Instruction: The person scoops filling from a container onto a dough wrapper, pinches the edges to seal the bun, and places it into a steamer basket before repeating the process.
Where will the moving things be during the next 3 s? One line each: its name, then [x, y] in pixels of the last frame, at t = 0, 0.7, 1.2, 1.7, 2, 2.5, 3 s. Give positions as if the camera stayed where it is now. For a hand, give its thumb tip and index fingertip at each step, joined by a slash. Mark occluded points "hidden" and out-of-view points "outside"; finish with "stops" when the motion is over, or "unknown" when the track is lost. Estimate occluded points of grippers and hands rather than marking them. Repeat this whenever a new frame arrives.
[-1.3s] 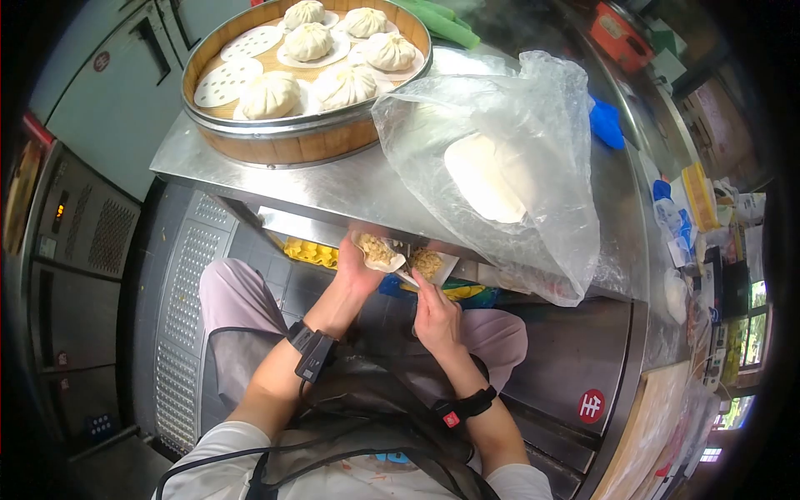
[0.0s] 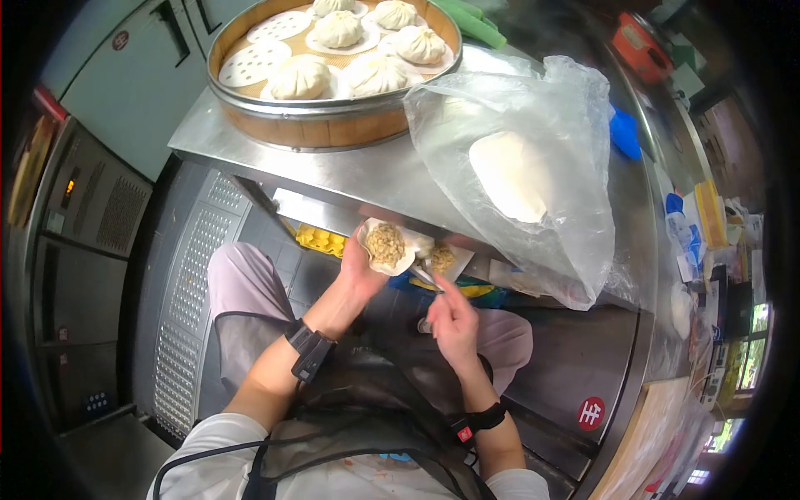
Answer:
dough wrapper with filling: [386, 246] [365, 252] [370, 248] [392, 249] stops
metal spoon: [424, 272] [428, 274] [450, 266] [409, 265] [413, 261] [415, 260] [408, 264]
left hand: [363, 221]/[389, 215] [350, 230]/[371, 225] [349, 228]/[377, 224] [368, 223]/[397, 217] [368, 220]/[401, 219] [367, 224]/[396, 221] [370, 226]/[403, 225]
right hand: [439, 299]/[435, 276] [459, 284]/[448, 274] [466, 286]/[454, 274] [423, 310]/[421, 287] [437, 304]/[427, 285] [433, 303]/[431, 282] [427, 309]/[424, 288]

